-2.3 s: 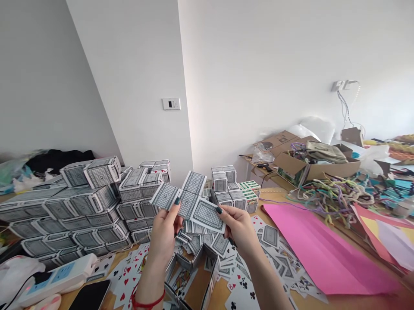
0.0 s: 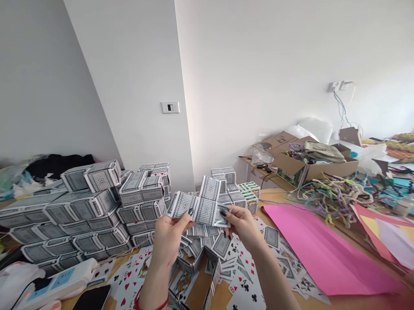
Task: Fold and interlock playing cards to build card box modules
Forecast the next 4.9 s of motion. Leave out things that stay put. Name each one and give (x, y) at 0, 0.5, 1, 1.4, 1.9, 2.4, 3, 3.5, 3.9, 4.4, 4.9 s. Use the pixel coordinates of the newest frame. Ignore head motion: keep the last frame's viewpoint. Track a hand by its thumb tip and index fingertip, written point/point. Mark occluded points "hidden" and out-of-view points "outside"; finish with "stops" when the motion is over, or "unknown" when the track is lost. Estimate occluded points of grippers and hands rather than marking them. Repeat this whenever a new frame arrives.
L-shaped interlocked playing card panel: (201, 207) (202, 208) (202, 208) (195, 214) (183, 221) (181, 222) (184, 223) (186, 224) (187, 225) (184, 223) (186, 222)
eight of clubs playing card: (221, 216) (221, 218) (221, 218) (216, 223) (202, 231) (202, 232) (205, 231) (207, 232) (207, 232) (205, 231) (208, 229)
left hand: (194, 214)/(191, 220) (198, 216)/(194, 219) (198, 215)/(191, 226) (178, 209)/(185, 201) (159, 209)/(167, 207) (155, 210)/(164, 206) (165, 211)/(171, 209) (169, 210)/(178, 213) (171, 211)/(175, 217) (161, 210)/(173, 210) (158, 211)/(171, 209)
right hand: (221, 211)/(224, 220) (219, 211)/(224, 222) (218, 212)/(221, 221) (215, 218)/(216, 227) (201, 224)/(202, 237) (200, 225)/(200, 239) (202, 225)/(204, 239) (205, 226)/(206, 240) (203, 226)/(203, 241) (204, 224)/(205, 240) (205, 221)/(205, 235)

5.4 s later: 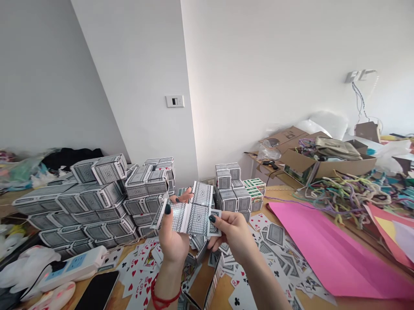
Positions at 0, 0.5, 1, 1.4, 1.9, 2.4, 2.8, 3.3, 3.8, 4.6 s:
eight of clubs playing card: (214, 223) (214, 226) (218, 228) (216, 225) (212, 223) (210, 224) (210, 226) (217, 219) (215, 227) (220, 230)
left hand: (170, 208)/(178, 202) (166, 205)/(178, 207) (176, 209)/(186, 211) (168, 207)/(180, 209) (162, 208)/(175, 207) (162, 211)/(173, 213) (171, 208)/(180, 207) (179, 205)/(185, 196) (163, 204)/(170, 202) (173, 207)/(177, 203)
right hand: (209, 216)/(211, 228) (210, 219)/(215, 235) (214, 224)/(217, 239) (212, 219)/(214, 234) (207, 215)/(209, 228) (206, 216)/(207, 227) (205, 216)/(207, 230) (213, 209)/(216, 224) (210, 219)/(208, 231) (198, 226)/(202, 242)

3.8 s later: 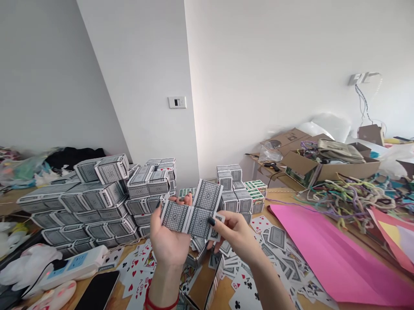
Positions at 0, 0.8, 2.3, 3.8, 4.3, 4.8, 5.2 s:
L-shaped interlocked playing card panel: (195, 215) (200, 219) (196, 212) (200, 220) (201, 222) (204, 222) (209, 220)
eight of clubs playing card: (217, 228) (222, 232) (215, 221) (221, 211) (223, 213) (224, 212) (226, 207)
left hand: (165, 204)/(172, 202) (175, 208)/(178, 204) (173, 203)/(177, 201) (185, 210)/(184, 204) (189, 214)/(188, 205) unknown
right hand: (211, 220)/(209, 232) (199, 227)/(203, 243) (209, 218)/(207, 228) (221, 207)/(223, 222) (222, 207)/(227, 226) (225, 206)/(229, 225) (227, 205)/(231, 221)

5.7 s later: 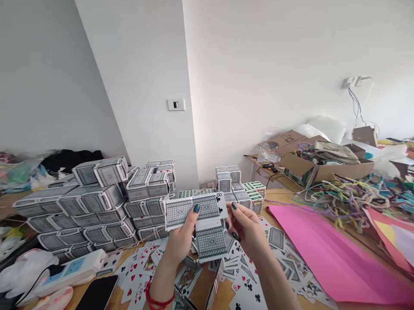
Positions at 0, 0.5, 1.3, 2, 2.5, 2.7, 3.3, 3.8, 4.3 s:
L-shaped interlocked playing card panel: (202, 220) (207, 227) (209, 227) (211, 228) (185, 216) (183, 217) (183, 219) (187, 208) (189, 207)
left hand: (196, 214)/(200, 214) (202, 220)/(209, 226) (207, 216)/(214, 223) (212, 220)/(218, 228) (182, 203)/(185, 197) (182, 202)/(185, 190) (186, 208)/(189, 196) (194, 211)/(189, 198) (192, 210)/(181, 198)
right hand: (231, 205)/(230, 226) (226, 223)/(226, 231) (228, 207)/(218, 218) (229, 206)/(231, 225) (208, 221)/(211, 235) (204, 222)/(208, 236) (202, 218)/(202, 232) (221, 206)/(217, 213) (215, 211)/(217, 230)

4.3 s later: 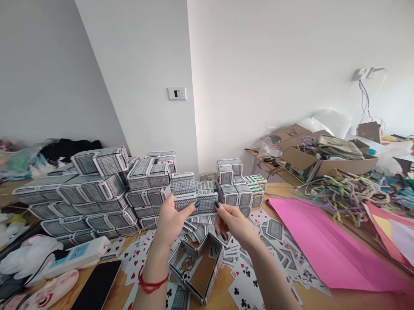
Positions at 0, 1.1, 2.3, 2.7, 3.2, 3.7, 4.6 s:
L-shaped interlocked playing card panel: (191, 198) (184, 198) (177, 204) (177, 204) (177, 202) (176, 201) (183, 203)
three of hearts playing card: hidden (226, 207) (219, 214) (219, 212) (221, 206) (217, 209) (223, 211)
left hand: (194, 201)/(182, 190) (183, 201)/(173, 192) (180, 208)/(178, 196) (180, 206)/(177, 194) (178, 202)/(175, 188) (178, 202)/(173, 186) (185, 203)/(177, 184)
right hand: (216, 202)/(218, 221) (235, 212)/(238, 219) (234, 224)/(234, 250) (233, 222)/(237, 249) (232, 216)/(236, 242) (229, 218)/(236, 236) (232, 212)/(242, 225)

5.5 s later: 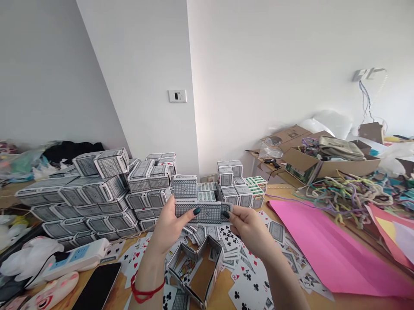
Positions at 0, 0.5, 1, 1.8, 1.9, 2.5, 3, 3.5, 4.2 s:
L-shaped interlocked playing card panel: (192, 206) (189, 210) (199, 216) stops
three of hearts playing card: (224, 214) (225, 207) (229, 204) (229, 206) (229, 206) (229, 206) (235, 205) (236, 205) (232, 205)
left hand: (193, 209)/(182, 190) (191, 207)/(193, 210) (204, 207)/(202, 196) (206, 210)/(204, 205) (205, 210)/(203, 206) (207, 210)/(205, 204) (207, 210)/(206, 207) (203, 210)/(202, 204) (205, 209)/(204, 202)
right hand: (226, 214)/(235, 226) (234, 198)/(219, 196) (226, 204)/(223, 199) (227, 201)/(224, 205) (227, 201)/(224, 205) (226, 202)/(222, 207) (233, 201)/(232, 206) (240, 201)/(239, 204) (232, 201)/(229, 208)

